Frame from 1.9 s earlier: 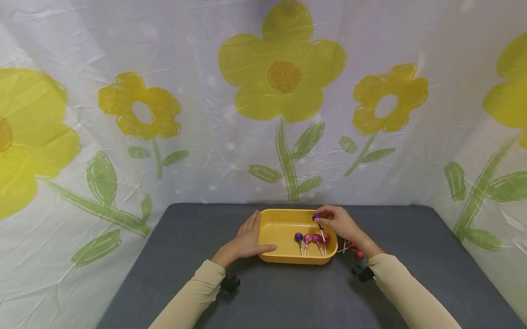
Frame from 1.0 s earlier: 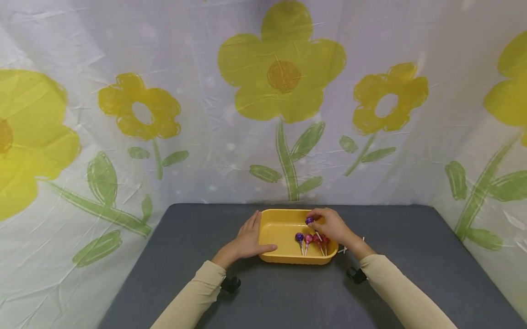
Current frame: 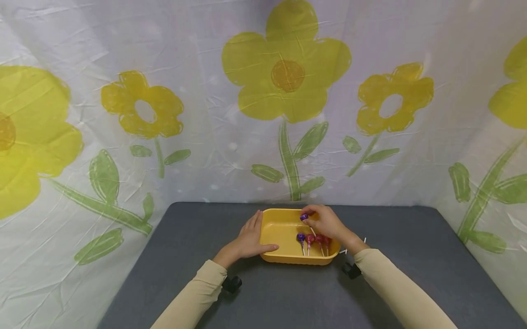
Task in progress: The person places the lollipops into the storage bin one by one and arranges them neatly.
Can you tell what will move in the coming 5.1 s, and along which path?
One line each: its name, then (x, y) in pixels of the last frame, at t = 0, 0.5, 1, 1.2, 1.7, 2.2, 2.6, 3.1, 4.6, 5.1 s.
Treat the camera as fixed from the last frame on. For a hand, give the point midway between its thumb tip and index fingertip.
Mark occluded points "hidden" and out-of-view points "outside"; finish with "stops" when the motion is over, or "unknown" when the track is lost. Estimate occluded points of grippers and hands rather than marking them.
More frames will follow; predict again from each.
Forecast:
purple lollipop: (306, 220) (304, 218) (299, 217) (297, 217) (291, 213) (288, 212) (290, 213) (291, 223) (291, 234) (292, 236)
right hand: (296, 217) (294, 215) (290, 214) (288, 213) (284, 207) (281, 207) (283, 209) (284, 217) (284, 229) (284, 231)

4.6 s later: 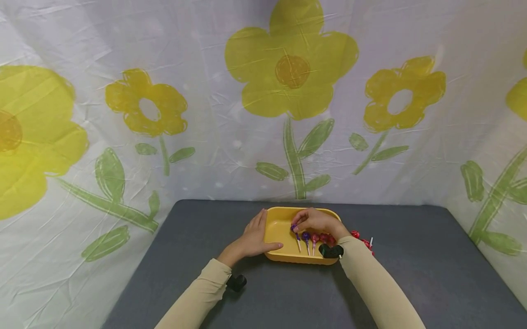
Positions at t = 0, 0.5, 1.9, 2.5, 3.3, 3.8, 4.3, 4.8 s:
right hand: (289, 228) (288, 230) (289, 230) (289, 230) (286, 225) (290, 221) (306, 227) (316, 237)

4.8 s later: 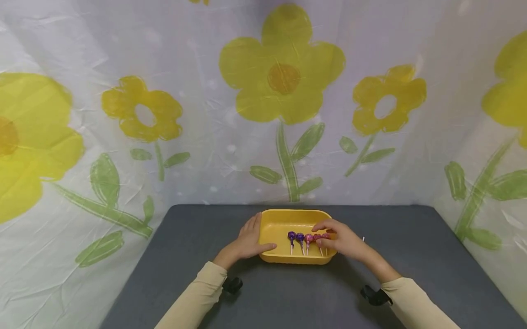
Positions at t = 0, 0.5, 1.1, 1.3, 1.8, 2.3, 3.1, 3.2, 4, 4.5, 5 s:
red lollipop: (355, 244) (355, 244) (355, 244) (355, 244) (355, 244) (355, 244) (356, 241) (356, 241) (354, 230) (352, 222) (344, 210)
right hand: (309, 237) (327, 233) (341, 235) (342, 235) (344, 236) (344, 237) (350, 238) (351, 239) (348, 227) (347, 217) (337, 207)

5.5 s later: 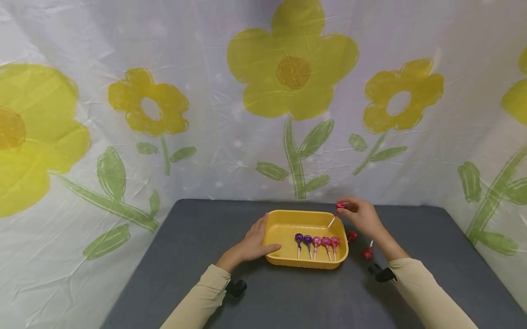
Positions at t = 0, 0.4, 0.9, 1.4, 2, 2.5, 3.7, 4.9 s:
red lollipop: (339, 208) (331, 214) (321, 215) (313, 213) (305, 210) (300, 206) (293, 218) (292, 235)
right hand: (332, 206) (325, 211) (315, 212) (307, 210) (299, 207) (294, 203) (287, 215) (285, 230)

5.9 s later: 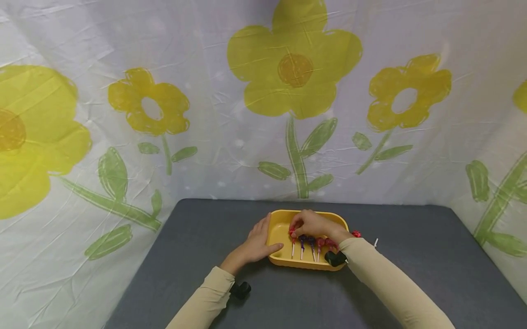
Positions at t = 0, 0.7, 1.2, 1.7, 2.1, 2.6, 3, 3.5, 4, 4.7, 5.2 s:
right hand: (286, 233) (287, 233) (289, 230) (305, 212) (330, 196) (346, 198) (351, 203) (351, 219) (348, 230) (349, 232) (352, 223)

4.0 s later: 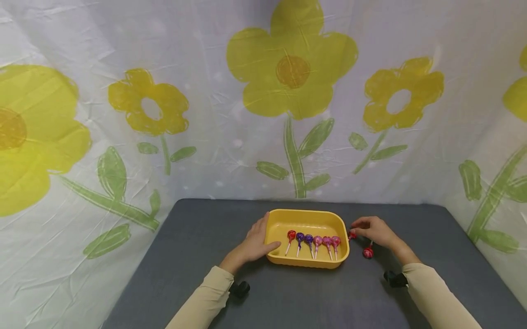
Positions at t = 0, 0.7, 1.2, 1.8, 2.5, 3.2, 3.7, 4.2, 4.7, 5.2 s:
red lollipop: (352, 235) (353, 233) (355, 225) (360, 219) (343, 220) (330, 217) (327, 218) (325, 218) (315, 218) (303, 217)
right hand: (345, 229) (346, 231) (349, 222) (354, 215) (336, 214) (324, 213) (322, 214) (320, 214) (309, 213) (298, 212)

